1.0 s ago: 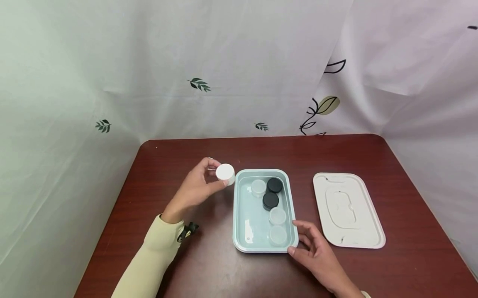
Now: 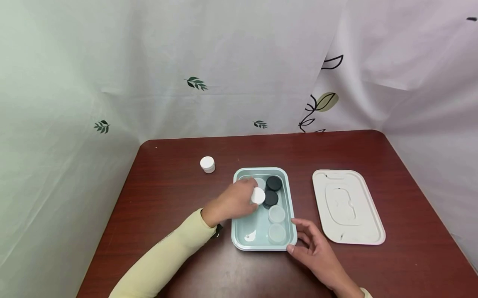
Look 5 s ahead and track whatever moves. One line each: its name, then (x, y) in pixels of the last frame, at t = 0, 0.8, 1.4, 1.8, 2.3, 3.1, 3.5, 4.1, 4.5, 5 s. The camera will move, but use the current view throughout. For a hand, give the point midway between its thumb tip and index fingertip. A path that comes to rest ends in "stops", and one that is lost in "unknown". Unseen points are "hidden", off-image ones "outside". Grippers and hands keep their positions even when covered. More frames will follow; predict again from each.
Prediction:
small white jar: (208, 164) (208, 164) (208, 164) (208, 164) (208, 164) (208, 164) (208, 163) (225, 172) (250, 197) (260, 210)
left hand: (253, 200) (253, 202) (254, 192) (232, 170) (200, 160) (203, 163) (203, 162) (222, 173) (248, 200) (258, 215)

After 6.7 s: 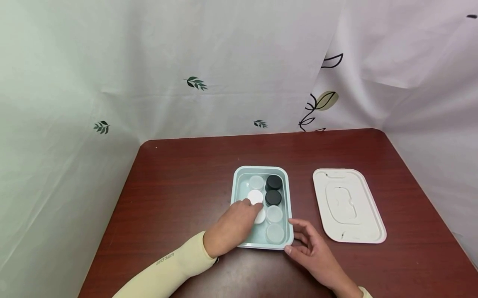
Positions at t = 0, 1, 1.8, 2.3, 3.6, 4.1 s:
white plastic box lid: (349, 205) (349, 205) (349, 205) (349, 205) (359, 206) (366, 190)
left hand: (251, 217) (291, 225) (335, 235) (323, 232) (331, 225) (332, 212)
right hand: (285, 238) (296, 227) (372, 222) (394, 226) (391, 232) (403, 209)

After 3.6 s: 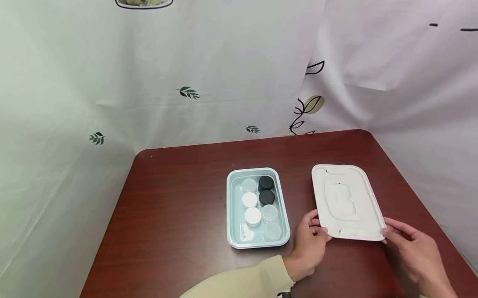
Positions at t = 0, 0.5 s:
white plastic box lid: (348, 202) (353, 186)
left hand: (323, 222) (323, 209)
right hand: (381, 226) (389, 202)

